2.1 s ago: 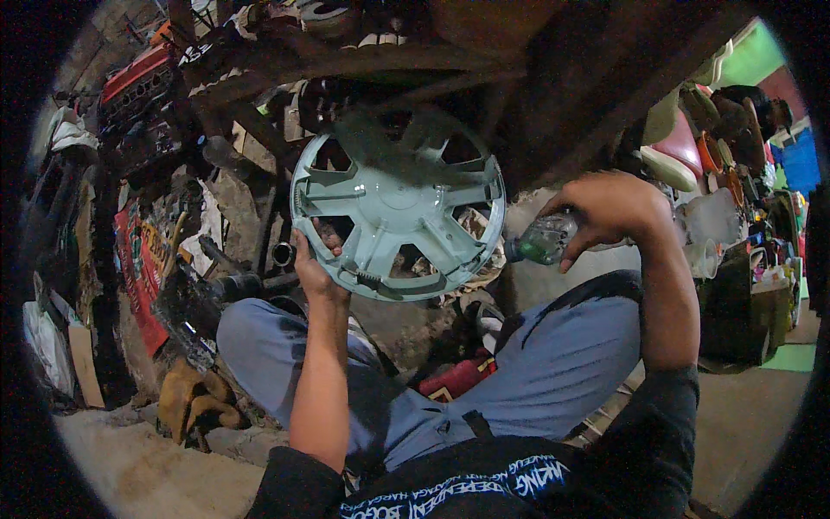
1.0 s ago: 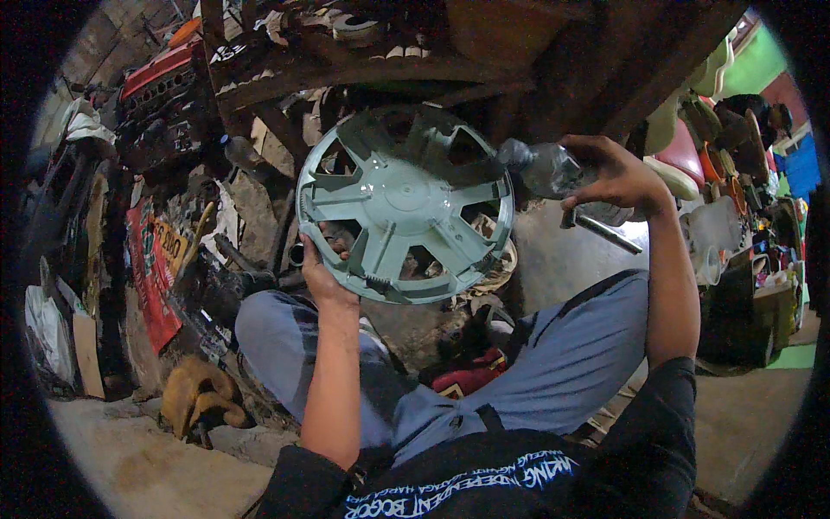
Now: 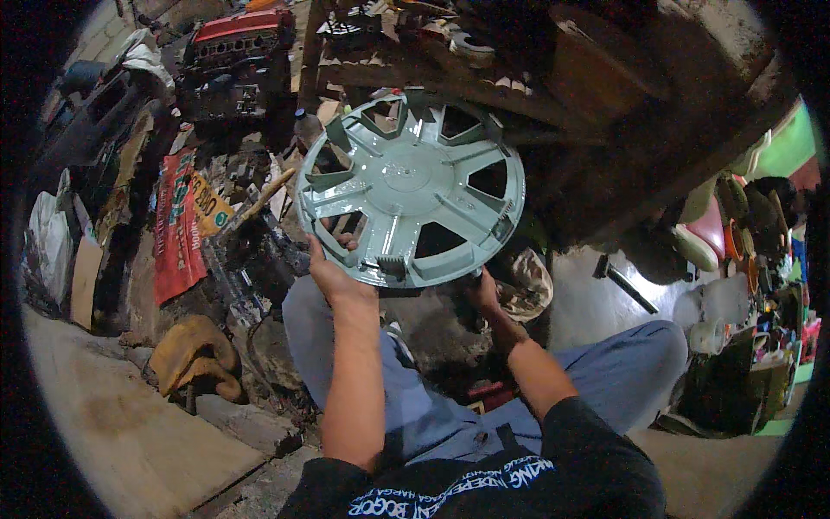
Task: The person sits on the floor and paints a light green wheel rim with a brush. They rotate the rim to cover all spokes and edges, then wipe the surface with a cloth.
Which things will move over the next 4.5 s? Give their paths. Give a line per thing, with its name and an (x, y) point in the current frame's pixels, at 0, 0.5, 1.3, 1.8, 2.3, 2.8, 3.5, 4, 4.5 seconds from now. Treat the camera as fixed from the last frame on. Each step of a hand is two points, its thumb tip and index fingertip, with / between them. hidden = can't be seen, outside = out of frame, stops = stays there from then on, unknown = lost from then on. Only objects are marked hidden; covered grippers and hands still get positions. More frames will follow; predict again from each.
light green wheel cover: (410, 182) (427, 187) (428, 183) (489, 192) (517, 244) (535, 255) (532, 268) (515, 253) (490, 249)
left hand: (317, 230)/(337, 214) (329, 229)/(347, 216) (323, 229)/(342, 217) (376, 210)/(396, 206) (416, 217)/(433, 224) (437, 228)/(444, 237) (438, 233)/(441, 233) (433, 220)/(428, 212) (406, 218)/(402, 205)
right hand: (471, 278)/(479, 258) (453, 279)/(463, 265) (477, 299)/(487, 282) (620, 186)/(585, 177) (614, 235)/(591, 234) (631, 258)/(611, 253) (622, 274)/(602, 270) (591, 275)/(579, 271) (566, 273)/(552, 275)

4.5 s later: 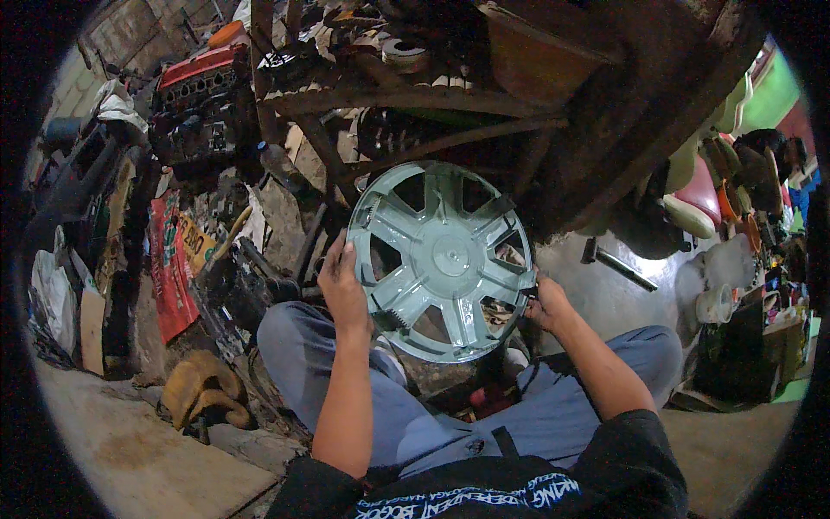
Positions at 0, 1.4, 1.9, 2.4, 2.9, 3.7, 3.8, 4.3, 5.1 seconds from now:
light green wheel cover: (445, 258) (367, 244) (209, 243) (118, 376) (224, 444) (261, 387) (261, 384) (252, 382) (263, 404)
left hand: (348, 244)/(347, 232) (260, 248)/(270, 247) (120, 334)/(127, 315) (117, 489)/(117, 473) (218, 506)/(220, 501) (250, 411)/(255, 410) (249, 406)/(252, 406) (246, 408)/(249, 406) (247, 436)/(248, 433)
right hand: (534, 267)/(520, 271) (514, 230)/(502, 237) (443, 158)/(420, 166) (414, 154)/(389, 161) (299, 316)/(294, 327) (324, 411)/(305, 390) (321, 411)/(304, 391) (323, 413)/(307, 398) (316, 396)/(305, 384)

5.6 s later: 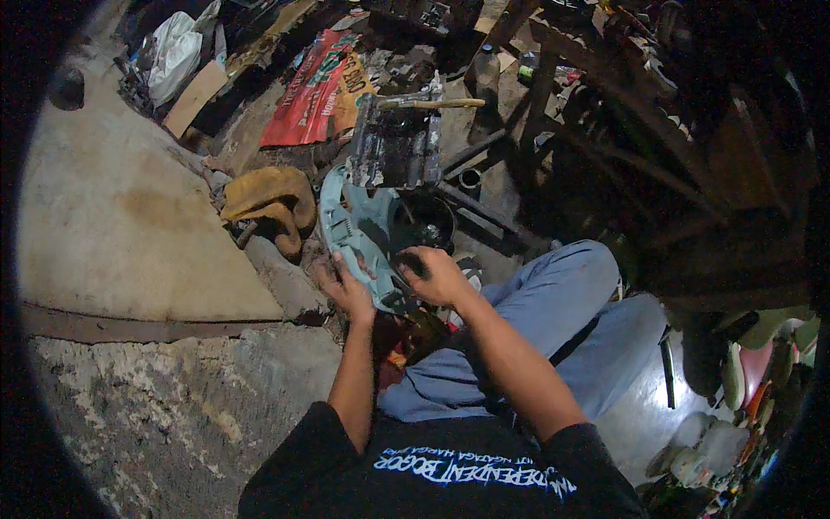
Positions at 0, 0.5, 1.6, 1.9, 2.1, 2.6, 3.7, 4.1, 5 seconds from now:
light green wheel cover: (363, 240) (305, 262) (581, 185) (609, 222) (605, 221) (618, 226) (605, 280) (600, 276) (586, 229)
stained beige cloth: (558, 312) (558, 312) (558, 312) (577, 323) (619, 318) (745, 388) (661, 349) (691, 373) (662, 358)
left hand: (336, 249)/(338, 250) (240, 273)/(245, 277) (490, 125)/(504, 134) (535, 141)/(545, 151) (525, 136)/(540, 149) (536, 139)/(540, 174) (523, 228)/(536, 241) (499, 222)/(512, 247) (471, 198)/(491, 202)
right hand: (403, 274)/(405, 254) (412, 253)/(407, 239) (609, 307)/(617, 309) (599, 330)/(597, 333) (629, 324)/(634, 325) (754, 436)/(756, 430) (633, 336)/(647, 323) (709, 393)/(712, 385) (628, 298)/(634, 286)

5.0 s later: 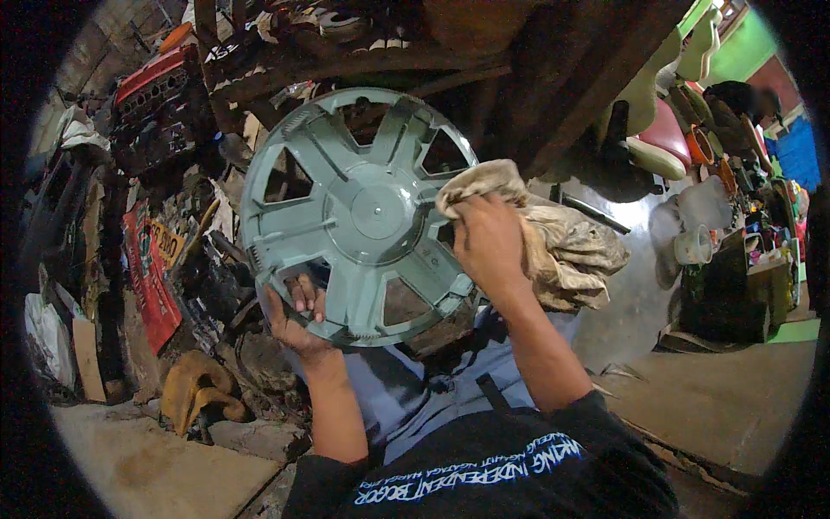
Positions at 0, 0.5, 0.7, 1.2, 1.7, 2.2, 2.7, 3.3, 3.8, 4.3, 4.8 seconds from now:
light green wheel cover: (371, 215) (381, 215) (378, 208) (358, 211) (347, 196) (407, 202) (412, 209) (496, 154) (507, 158) (522, 164) (539, 148)
stained beige cloth: (545, 240) (531, 221) (558, 191) (516, 217) (534, 210) (554, 204) (541, 212) (601, 212) (608, 220) (619, 230) (629, 227)
dirty orange bucket: (476, 21) (476, 21) (476, 21) (476, 21) (476, 21) (476, 21) (476, 21) (476, 21) outside outside outside
left hand: (263, 289)/(281, 276) (275, 286)/(297, 274) (266, 284)/(293, 302) (269, 288)/(292, 294) (220, 299)/(227, 279) (256, 158)/(296, 170) (251, 213)/(264, 208) (340, 102)/(337, 110) outside/(400, 8) outside (311, 87)/(273, 57)
right hand: (464, 225)/(460, 210) (522, 198)/(524, 181) (611, 166)/(602, 151) (528, 170)/(507, 169) (513, 163)/(512, 157) (542, 153)/(536, 153) (533, 182)/(524, 181) (604, 185)/(595, 176) (614, 193)/(608, 187) (628, 206)/(622, 197) (644, 198)/(642, 186)

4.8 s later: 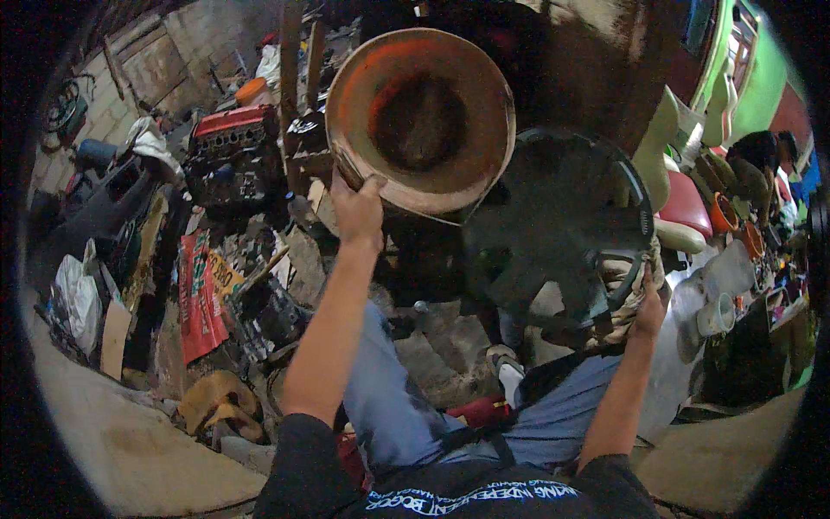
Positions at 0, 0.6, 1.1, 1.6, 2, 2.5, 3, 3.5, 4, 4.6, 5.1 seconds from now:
light green wheel cover: (558, 234) (645, 159) (522, 267) (488, 313) (482, 311) (481, 306) stops
clear plastic bottle: (438, 318) (438, 318) (438, 318) (438, 318) (438, 318) (378, 332) (399, 336) (380, 303) (366, 300) (375, 298) (375, 298)
stained beige cloth: (628, 292) (632, 320) (578, 337) (536, 365) (552, 350) (555, 310) (584, 285) (580, 281) (567, 289) (604, 342) (521, 338)
dirty orange bucket: (420, 123) (398, 238) (459, 297) (451, 323) hidden hidden hidden hidden hidden hidden hidden
left hand: (382, 176)/(354, 146) (401, 273)/(386, 256) (462, 335)/(452, 328) (427, 346)/(436, 350) (426, 339)/(424, 342) (387, 334)/(373, 346) (416, 346)/(385, 359) (400, 312)/(361, 322) (371, 298)/(350, 305) (414, 311)/(408, 318) (425, 305)/(417, 308)
right hand: (646, 268)/(647, 258) (723, 277)/(719, 272) (604, 305)/(598, 298) (543, 340)/(551, 343) (570, 328)/(577, 335) (572, 300)/(570, 296) (597, 288)/(612, 279) (586, 297)/(605, 275) (590, 286)/(605, 275) (635, 329)/(637, 332) (477, 328)/(483, 319)

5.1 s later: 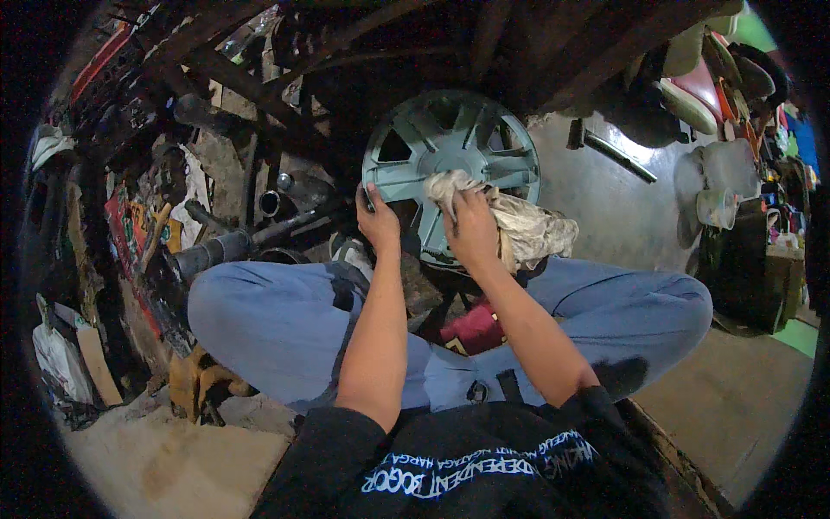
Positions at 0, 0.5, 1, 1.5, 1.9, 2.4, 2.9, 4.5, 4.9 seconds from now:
light green wheel cover: (450, 175) (450, 171) (449, 170) (455, 175) (453, 178) (452, 185) (457, 191) stops
left hand: (372, 183)/(363, 186) (388, 186)/(374, 188) (392, 186)/(375, 192) (392, 194)/(382, 202) (378, 183)/(387, 187) (378, 193)/(395, 194) (379, 198)/(396, 202) (378, 203)/(393, 207) (382, 198)/(391, 217)
right hand: (450, 209)/(456, 195) (447, 199)/(446, 185) (462, 166)/(465, 154) (477, 197)/(491, 171) (466, 196)/(477, 175) (425, 226)/(421, 216) (439, 211)/(439, 207) (472, 274)/(465, 248) (449, 268)/(459, 233)

